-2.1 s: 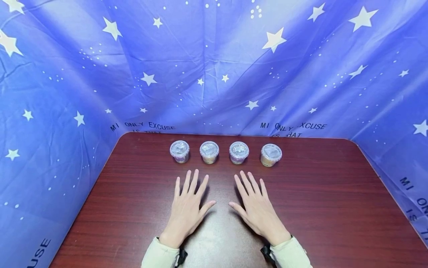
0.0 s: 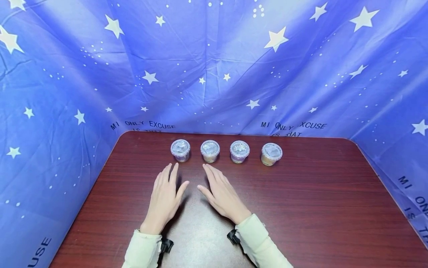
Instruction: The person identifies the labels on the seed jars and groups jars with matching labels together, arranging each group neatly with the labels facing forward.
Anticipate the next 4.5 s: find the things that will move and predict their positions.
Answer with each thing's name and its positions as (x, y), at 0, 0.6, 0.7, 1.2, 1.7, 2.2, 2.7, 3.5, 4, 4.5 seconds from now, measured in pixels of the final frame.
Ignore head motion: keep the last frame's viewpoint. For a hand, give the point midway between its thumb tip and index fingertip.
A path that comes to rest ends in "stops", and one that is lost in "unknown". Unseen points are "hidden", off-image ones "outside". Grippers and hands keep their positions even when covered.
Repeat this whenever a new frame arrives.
left hand: (184, 173) (177, 166) (177, 165) (173, 160) (172, 155) (172, 150) stops
right hand: (204, 176) (197, 167) (196, 166) (195, 162) (193, 158) (191, 154) (190, 151) (188, 152) stops

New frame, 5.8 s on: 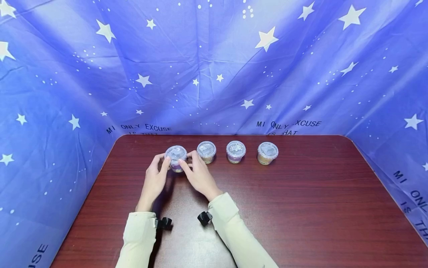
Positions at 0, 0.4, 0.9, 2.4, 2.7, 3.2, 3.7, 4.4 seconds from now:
clear seed jar with purple label: (176, 159) (180, 160) (188, 164) (208, 172) (212, 174) (215, 176) (215, 178) (217, 179)
left hand: (171, 156) (175, 157) (182, 162) (203, 168) (208, 170) (210, 171) (210, 173) (212, 175)
right hand: (184, 160) (189, 160) (197, 164) (217, 171) (221, 171) (224, 173) (227, 174) (228, 174)

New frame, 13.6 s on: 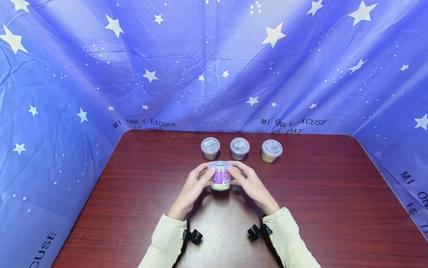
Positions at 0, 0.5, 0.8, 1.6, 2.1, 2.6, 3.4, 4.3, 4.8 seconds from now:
clear seed jar with purple label: (220, 176) (221, 174) (220, 174) (218, 175) (218, 174) (216, 173) (210, 172) (208, 175) (208, 175)
left hand: (218, 167) (217, 167) (219, 167) (216, 166) (214, 166) (212, 165) (206, 165) (206, 169) (206, 172)
right hand: (230, 167) (230, 167) (229, 167) (230, 167) (230, 167) (227, 166) (219, 167) (218, 172) (217, 175)

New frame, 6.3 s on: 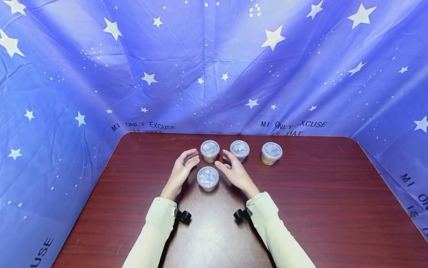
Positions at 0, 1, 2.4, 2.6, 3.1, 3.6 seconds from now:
clear seed jar with yellow label: (210, 151) (210, 151) (207, 150) (208, 151) (210, 156) (214, 164)
left hand: (200, 155) (202, 149) (202, 146) (202, 146) (204, 150) (208, 157)
right hand: (223, 157) (220, 151) (216, 149) (216, 149) (219, 153) (225, 160)

